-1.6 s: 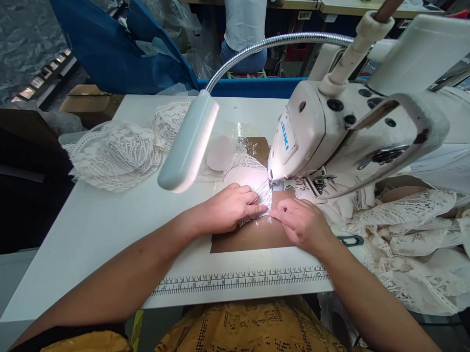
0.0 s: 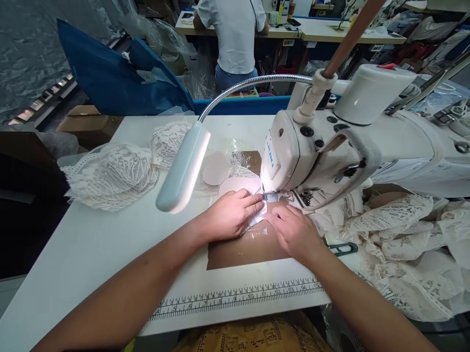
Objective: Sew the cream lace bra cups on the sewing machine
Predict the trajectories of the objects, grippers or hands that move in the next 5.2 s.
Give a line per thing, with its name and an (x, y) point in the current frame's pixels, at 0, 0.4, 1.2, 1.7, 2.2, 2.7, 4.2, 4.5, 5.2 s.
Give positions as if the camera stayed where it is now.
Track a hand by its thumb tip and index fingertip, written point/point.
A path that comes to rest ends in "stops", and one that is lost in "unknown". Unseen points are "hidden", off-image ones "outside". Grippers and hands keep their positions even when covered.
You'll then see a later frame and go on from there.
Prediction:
cream lace bra cup: (244, 194) (242, 187) (237, 185) (238, 208) (246, 207) (236, 206) (233, 188) (232, 187) (249, 253)
black thread snips: (342, 248) (342, 248) (342, 248) (342, 248) (342, 248) (342, 248) (342, 248) (335, 250) (324, 253)
left hand: (252, 216)/(265, 204) (249, 213)/(265, 206) (251, 208)/(260, 195) (240, 230)/(249, 233) (254, 216)/(241, 225) (257, 229)/(263, 222) (253, 206)/(256, 193) (248, 203)/(252, 193) (248, 243)/(254, 210)
right hand: (281, 222)/(266, 218) (285, 218)/(266, 206) (283, 216)/(266, 204) (277, 215)/(266, 207) (272, 217)/(265, 213) (273, 231)/(270, 234) (269, 221)/(261, 208) (315, 246)/(302, 240) (347, 261)/(319, 245)

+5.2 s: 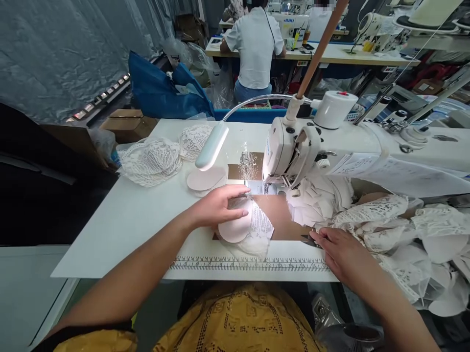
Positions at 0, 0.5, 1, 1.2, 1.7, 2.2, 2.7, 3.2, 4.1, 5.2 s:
cream lace bra cup: (246, 225) (241, 229) (244, 244) (244, 245) (245, 246) (247, 245) (247, 248) (247, 246) (248, 251) (275, 251)
cream lace bra cup: (205, 180) (205, 180) (205, 180) (205, 180) (205, 180) (205, 180) (205, 180) (205, 180) (205, 180) (221, 224)
black thread snips: (311, 241) (318, 248) (280, 221) (268, 217) (262, 216) (270, 221) (264, 214) (271, 208) (257, 219) (255, 206)
left hand: (246, 216)/(253, 194) (243, 212)/(243, 211) (250, 220)/(254, 221) (251, 221)/(253, 226) (253, 221)/(247, 229) (230, 219)/(242, 210) (236, 224)/(234, 221) (254, 220)/(256, 218) (257, 222)/(252, 232) (234, 198)/(231, 204)
right hand: (331, 249)/(309, 234) (332, 251)/(309, 235) (273, 224)/(265, 213) (259, 222)/(255, 210) (254, 218)/(253, 216) (259, 225)/(263, 227) (253, 219)/(255, 223) (266, 211)/(260, 208) (256, 220)/(252, 222) (247, 209)/(251, 215)

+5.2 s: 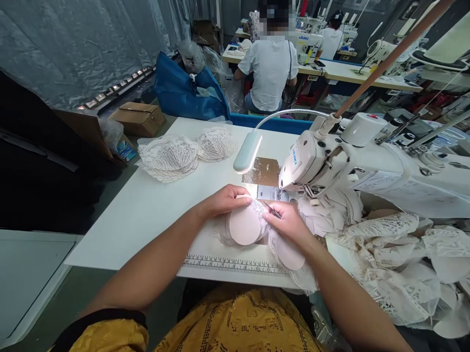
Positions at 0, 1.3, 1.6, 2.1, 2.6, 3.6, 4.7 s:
cream lace bra cup: (245, 225) (247, 231) (247, 232) (242, 227) (247, 229) (251, 228) (237, 239)
black thread snips: (272, 210) (266, 213) (269, 207) (274, 207) (274, 212) (271, 212) (310, 240)
left hand: (254, 201)/(249, 207) (266, 217)/(258, 222) (267, 217)/(263, 222) (244, 211)/(250, 206) (261, 220)/(261, 216) (266, 218)/(257, 223) (244, 228)/(257, 213)
right hand: (264, 213)/(266, 218) (266, 216)/(262, 213) (266, 213)/(264, 209) (266, 212)/(264, 217) (264, 216)/(263, 216) (268, 216)/(264, 213) (298, 237)/(301, 244)

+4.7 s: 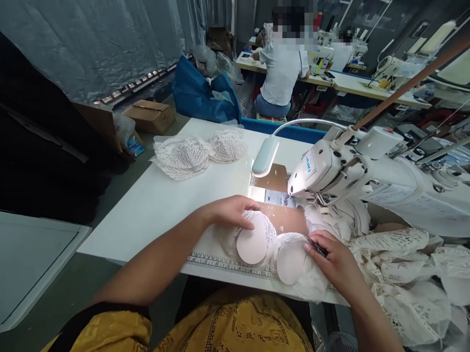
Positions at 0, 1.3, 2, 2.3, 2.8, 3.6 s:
black thread snips: (318, 248) (274, 248) (340, 284) (332, 277) (318, 261) (342, 268)
cream lace bra cup: hidden hidden (367, 216) (360, 213) (383, 226) (284, 282)
left hand: (254, 231)/(266, 216) (246, 212)/(250, 197) (363, 223)/(377, 214) (373, 215)/(372, 215) (401, 245)/(408, 242) (320, 272)/(305, 245)
right hand: (306, 244)/(309, 252) (285, 257)/(271, 251) (353, 300)/(342, 281) (345, 290)/(333, 273) (323, 268)/(325, 247) (349, 277)/(346, 271)

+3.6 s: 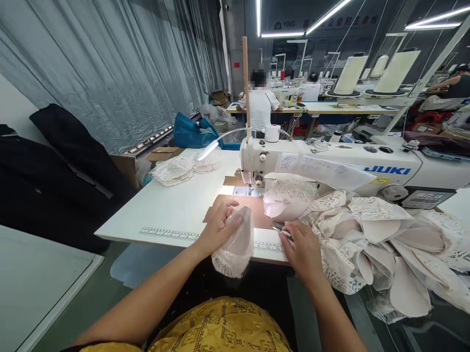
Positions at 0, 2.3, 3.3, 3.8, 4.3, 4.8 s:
cream lace bra cup: (234, 244) (173, 204) stops
cream lace bra cup: hidden hidden (217, 254) (223, 229) (227, 213) (218, 216)
left hand: (242, 218)/(239, 206) (203, 281)/(223, 248) (208, 260)/(224, 249) (213, 234)/(220, 231) (226, 228)/(235, 217) (215, 216)/(222, 204)

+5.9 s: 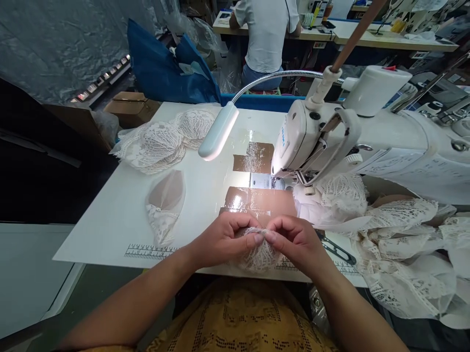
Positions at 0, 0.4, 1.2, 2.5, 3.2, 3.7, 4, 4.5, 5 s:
cream lace bra cup: (164, 206) (164, 206) (164, 206) (164, 206) (155, 215) (247, 235) (256, 233) (270, 282) (293, 257)
cream lace bra cup: (257, 249) (214, 177) (252, 209) (246, 185) (224, 197) (224, 197) (224, 197) (222, 197) (146, 224)
left hand: (265, 239)/(262, 243) (226, 180)/(221, 189) (269, 200)/(272, 198) (258, 190)/(260, 177) (133, 217)/(142, 217) (233, 257)/(235, 264) (240, 264)/(242, 271) (230, 219)/(228, 203) (201, 272)/(201, 225)
right hand: (265, 232)/(268, 241) (289, 215)/(284, 213) (285, 206)/(272, 205) (283, 204)/(271, 193) (259, 233)/(253, 213) (256, 238)/(248, 221) (260, 238)/(257, 218) (272, 273)/(270, 264) (272, 327)/(260, 329)

